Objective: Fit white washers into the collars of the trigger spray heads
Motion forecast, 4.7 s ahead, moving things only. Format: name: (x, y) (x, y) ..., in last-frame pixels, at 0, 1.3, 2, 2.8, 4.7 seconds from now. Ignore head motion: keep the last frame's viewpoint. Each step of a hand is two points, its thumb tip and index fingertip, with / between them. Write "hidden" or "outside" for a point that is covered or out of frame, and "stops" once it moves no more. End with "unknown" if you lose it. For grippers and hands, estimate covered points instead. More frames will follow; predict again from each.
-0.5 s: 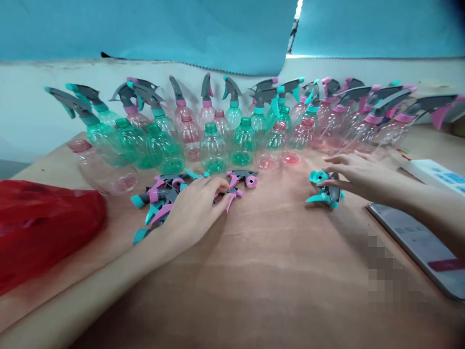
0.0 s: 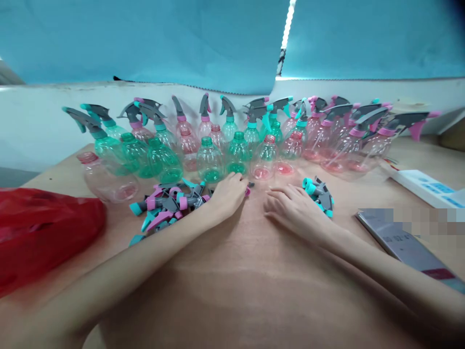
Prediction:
grey and pink trigger spray head: hidden (256, 246) (249, 254) (248, 251) (251, 233)
right hand: (268, 211)/(266, 199) (250, 270)/(252, 241) (240, 278)/(242, 253) (241, 266)/(241, 248) (252, 247)/(249, 226)

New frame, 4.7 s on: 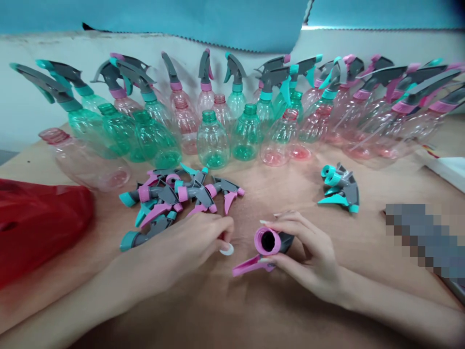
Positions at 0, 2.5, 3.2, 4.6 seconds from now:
grey and pink trigger spray head: (273, 244) (317, 183) (318, 192) (318, 192)
grey and pink trigger spray head: (227, 189) (222, 191) (241, 215) (261, 246)
right hand: (269, 254)/(266, 229) (304, 189)/(303, 181) (248, 247)/(238, 198) (253, 251)/(246, 237)

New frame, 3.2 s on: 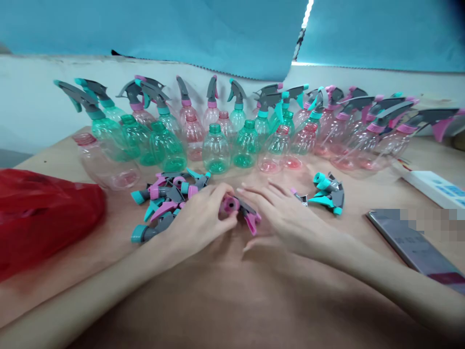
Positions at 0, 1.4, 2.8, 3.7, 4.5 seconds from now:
grey and pink trigger spray head: (240, 208) (257, 233) (254, 234) (256, 229) (264, 227)
left hand: (232, 208)/(232, 202) (243, 233)/(249, 225) (231, 235)/(239, 223) (231, 230)/(236, 228) (238, 229)/(234, 228)
right hand: (246, 239)/(239, 196) (250, 242)/(244, 230) (254, 235)/(243, 224) (249, 233)/(243, 218) (256, 235)/(247, 218)

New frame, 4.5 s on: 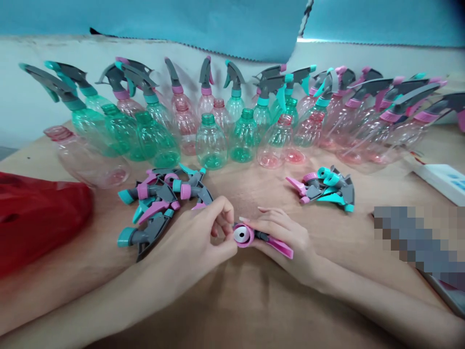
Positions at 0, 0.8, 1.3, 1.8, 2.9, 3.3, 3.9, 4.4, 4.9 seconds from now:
grey and pink trigger spray head: (260, 238) (262, 239) (260, 239) (258, 242) (305, 186) (312, 183) stops
grey and pink trigger spray head: (201, 194) (201, 194) (201, 194) (201, 194) (201, 194) (220, 208) (267, 250) (260, 253) (261, 252)
white washer: hidden hidden hidden hidden hidden hidden (260, 238) (246, 245) hidden
left hand: (232, 234)/(227, 234) (237, 238)/(236, 246) (239, 239)/(238, 244) (242, 241)/(250, 252) (174, 207)/(176, 192) (208, 215)/(208, 201) (264, 243)/(253, 234) (251, 254)/(252, 218) (250, 252)/(254, 218)
right hand: (251, 241)/(241, 224) (252, 246)/(243, 226) (251, 245)/(242, 227) (253, 247)/(242, 228) (301, 206)/(304, 173) (263, 235)/(263, 201) (250, 260)/(256, 235) (243, 273)/(233, 236) (242, 268)/(235, 236)

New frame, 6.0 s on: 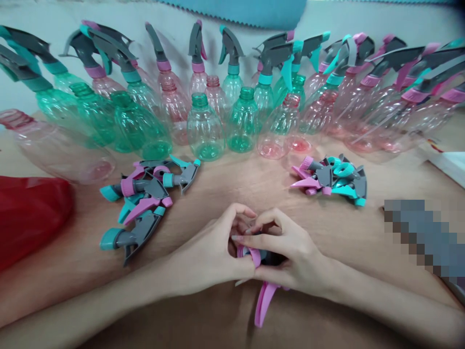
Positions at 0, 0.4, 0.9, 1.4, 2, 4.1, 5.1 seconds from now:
grey and pink trigger spray head: (264, 264) (268, 248) (268, 249) (267, 248) (265, 251) (269, 251) (269, 258)
white washer: hidden (259, 233) (260, 236) (255, 236) (255, 238) (259, 235) (259, 246)
left hand: (253, 263)/(259, 229) (251, 242)/(248, 222) (243, 242)/(260, 229) (243, 235)/(258, 236) (238, 228)/(252, 238) (241, 243)/(252, 238) (245, 246)/(254, 250)
right hand: (245, 278)/(238, 245) (252, 254)/(250, 223) (252, 254)/(254, 226) (249, 255)/(252, 228) (248, 262)/(251, 231) (253, 266)/(258, 236) (252, 272)/(255, 239)

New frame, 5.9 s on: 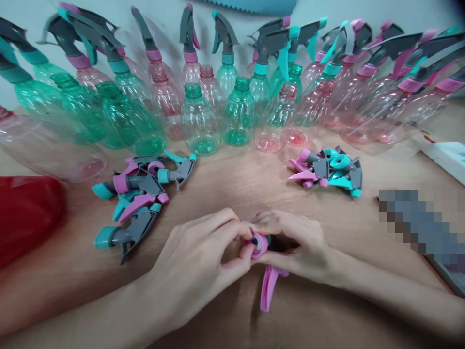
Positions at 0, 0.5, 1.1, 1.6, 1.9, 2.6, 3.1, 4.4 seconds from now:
grey and pink trigger spray head: (267, 253) (269, 253) (269, 255) (271, 233) (287, 229) (321, 220) (344, 214) (344, 214)
grey and teal trigger spray head: (182, 170) (182, 170) (182, 170) (182, 170) (177, 174) (202, 200) (266, 238) (253, 263)
white washer: (256, 243) hidden hidden (258, 230) hidden hidden hidden hidden
left hand: (245, 244)/(245, 247) (248, 249)/(241, 261) (254, 253)/(246, 272) (238, 234)/(243, 235) (168, 183)/(168, 170) (209, 209)/(204, 193) (259, 247)/(260, 234) (232, 265)/(241, 254)
right hand: (254, 263)/(252, 235) (254, 266)/(250, 240) (257, 262)/(252, 244) (257, 241)/(257, 224) unknown

